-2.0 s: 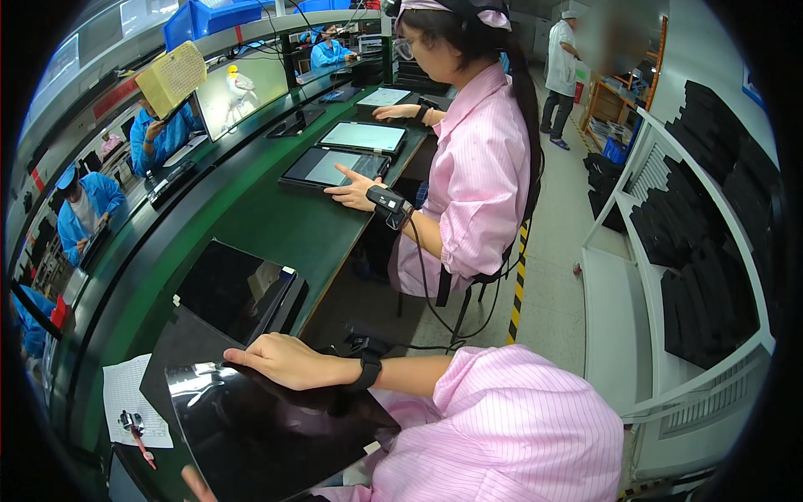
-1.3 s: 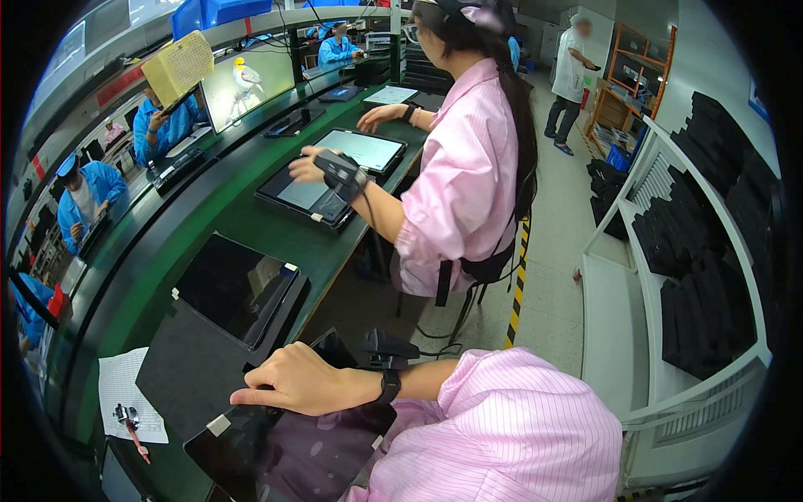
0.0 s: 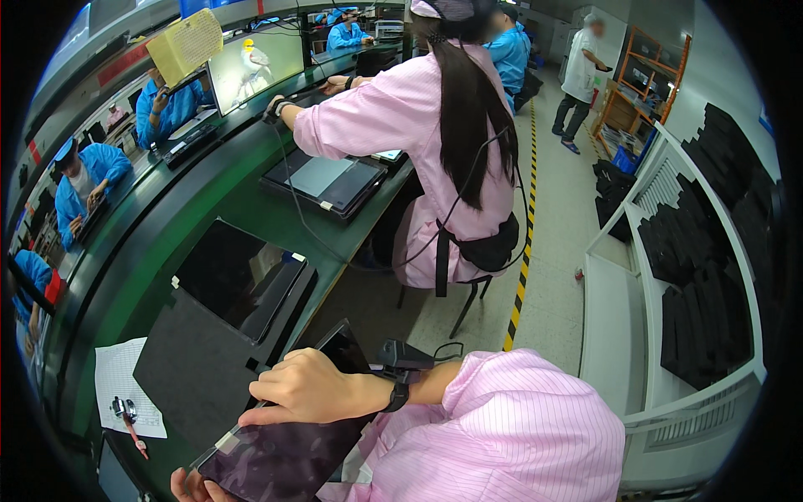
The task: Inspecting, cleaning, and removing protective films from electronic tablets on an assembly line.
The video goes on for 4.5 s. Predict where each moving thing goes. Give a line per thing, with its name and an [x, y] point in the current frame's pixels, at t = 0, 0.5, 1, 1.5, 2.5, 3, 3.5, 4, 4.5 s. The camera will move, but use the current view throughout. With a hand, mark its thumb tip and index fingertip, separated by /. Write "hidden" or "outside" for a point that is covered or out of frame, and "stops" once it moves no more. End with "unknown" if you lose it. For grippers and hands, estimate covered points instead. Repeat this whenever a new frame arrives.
dark gray tablet with clear protective film: [289, 433] [247, 443] [202, 443] outside [282, 496] [241, 441] outside outside outside
left hand: [201, 482]/[182, 465] [214, 477]/[197, 465] [168, 501]/[165, 493] unknown
right hand: [249, 422]/[281, 398] [215, 431]/[246, 407] [234, 356]/[220, 335] [265, 456]/[264, 451] [196, 388]/[203, 388] [192, 385]/[199, 385] [158, 382]/[168, 386] [129, 441]/[138, 438] [127, 426]/[136, 425]

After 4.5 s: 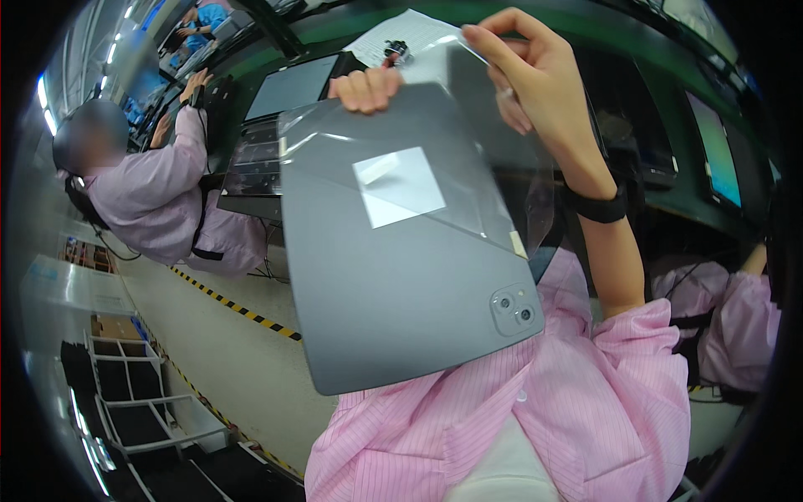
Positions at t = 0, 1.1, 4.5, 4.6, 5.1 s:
dark gray tablet with clear protective film: [404, 241] [427, 211] [447, 211] [450, 208] [416, 195]
left hand: [324, 98]/[347, 114] [340, 139]/[361, 154] [338, 114]/[353, 112] [343, 113]/[358, 112] [339, 156]/[350, 162]
right hand: [474, 36]/[477, 50] [584, 237]/[578, 228] unknown

